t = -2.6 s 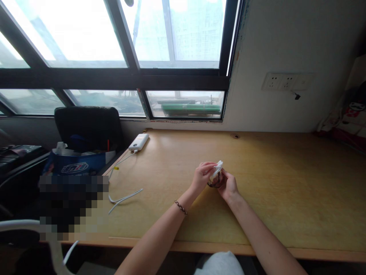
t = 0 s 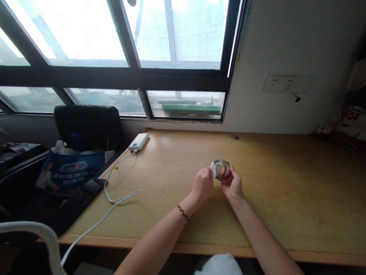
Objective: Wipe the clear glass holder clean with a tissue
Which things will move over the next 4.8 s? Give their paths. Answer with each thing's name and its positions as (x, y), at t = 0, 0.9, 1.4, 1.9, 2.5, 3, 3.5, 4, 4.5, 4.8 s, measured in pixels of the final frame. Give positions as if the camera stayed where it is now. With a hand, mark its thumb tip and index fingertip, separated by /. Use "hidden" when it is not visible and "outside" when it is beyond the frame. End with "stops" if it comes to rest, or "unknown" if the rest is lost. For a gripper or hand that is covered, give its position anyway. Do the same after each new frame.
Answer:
clear glass holder: (221, 170) (220, 169) (215, 173) (216, 171) (219, 176) (216, 185) (222, 180) (222, 179) (225, 177) (227, 173)
white tissue: (213, 170) (222, 180) (212, 174) (208, 176) (208, 179) (213, 174) (220, 177) (223, 179) (223, 172) (224, 176)
left hand: (212, 172)/(214, 173) (221, 180)/(219, 186) (211, 172)/(210, 179) (209, 168)/(208, 174) (212, 171)/(212, 176) (214, 171)/(211, 171) (216, 170)/(221, 175) (230, 198)/(222, 186) (223, 180)/(224, 172) (229, 184)/(227, 186)
right hand: (231, 166)/(229, 172) (230, 166)/(229, 176) (220, 170)/(219, 178) (224, 170)/(222, 179) (227, 167)/(229, 177) (222, 174)/(225, 182) (229, 167)/(229, 174) (225, 165)/(220, 168) (231, 166)/(224, 166) (235, 166)/(230, 163)

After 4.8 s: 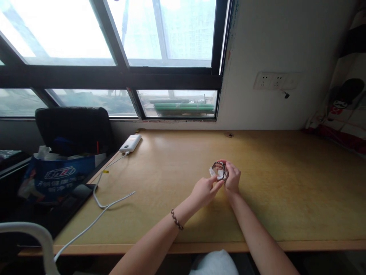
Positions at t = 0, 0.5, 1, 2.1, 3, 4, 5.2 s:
clear glass holder: (220, 171) (222, 170) (219, 172) (218, 172) (214, 173) (221, 172) (209, 166)
white tissue: (217, 173) (223, 175) (217, 170) (213, 173) (220, 174) (203, 166) (203, 176)
left hand: (222, 181)/(220, 184) (221, 182)/(223, 183) (217, 180)/(218, 166) (215, 173)/(214, 187) (219, 180)/(214, 187) (200, 171)/(196, 172) (202, 164)/(206, 170)
right hand: (227, 164)/(223, 161) (231, 163)/(224, 161) (226, 163)/(219, 162) (228, 165)/(221, 162) (221, 167)/(217, 163) (229, 164)/(222, 161) (220, 164)/(218, 159)

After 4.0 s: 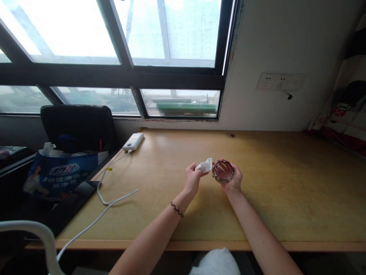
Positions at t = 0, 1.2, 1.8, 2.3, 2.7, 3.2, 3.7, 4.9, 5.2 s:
clear glass holder: (223, 171) (212, 165) (223, 158) (261, 155) stops
white tissue: (205, 166) (205, 175) (208, 174) (210, 173) (212, 175) (213, 175) (212, 169) (216, 169) (216, 168)
left hand: (202, 171)/(198, 172) (204, 164)/(207, 169) (206, 165)/(207, 166) (212, 170)/(211, 167) (213, 176)/(213, 169) (215, 175)/(213, 175) (211, 170)/(210, 170) (208, 166)/(211, 167) (207, 168)/(209, 167)
right hand: (231, 164)/(224, 161) (222, 164)/(221, 159) (221, 165)/(219, 162) (260, 159)/(259, 158) (260, 158)/(259, 157) (253, 157)/(252, 151) (218, 166)/(217, 168) (221, 167)/(220, 165) (227, 163)/(227, 162)

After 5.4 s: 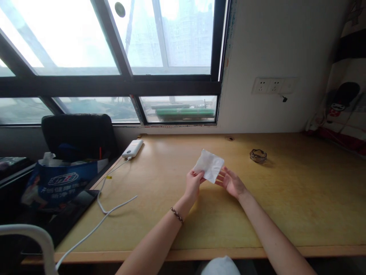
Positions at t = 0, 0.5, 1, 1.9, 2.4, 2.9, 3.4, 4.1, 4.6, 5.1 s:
white tissue: (209, 166) (213, 172) (213, 174) (211, 176) (212, 178) (216, 188) (216, 178) (215, 175) (217, 170) (220, 174)
left hand: (204, 172)/(204, 168) (206, 171)/(208, 172) (205, 174)/(206, 171) (205, 171)/(203, 172) (208, 173)/(205, 173) (212, 178)/(213, 180) (207, 173)/(207, 175) (210, 174)/(211, 179) (215, 177)/(216, 178) (216, 178)/(218, 180)
right hand: (225, 168)/(219, 167) (220, 173)/(218, 172) (224, 173)/(221, 172) (223, 175)/(219, 178) (218, 174)/(218, 170) (213, 181)/(214, 179) (222, 170)/(223, 171) (227, 167)/(226, 169) (215, 175)/(214, 175) (222, 169)/(223, 172)

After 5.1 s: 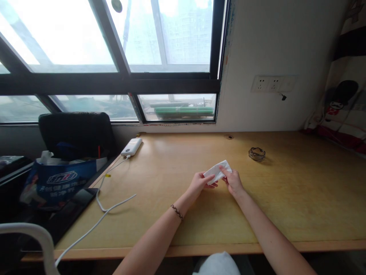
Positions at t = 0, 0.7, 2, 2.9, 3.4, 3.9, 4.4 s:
white tissue: (218, 172) (248, 171) (266, 177) stops
left hand: (215, 176)/(216, 178) (204, 169)/(205, 171) (206, 170)/(204, 160) (214, 176)/(214, 170) (214, 176)/(214, 170) (213, 174)/(214, 171) (212, 173)/(213, 180)
right hand: (221, 167)/(222, 170) (258, 165)/(258, 170) (201, 178)/(202, 165) (203, 177)/(199, 172) (204, 177)/(200, 172) (204, 177)/(201, 171) (205, 176)/(204, 170)

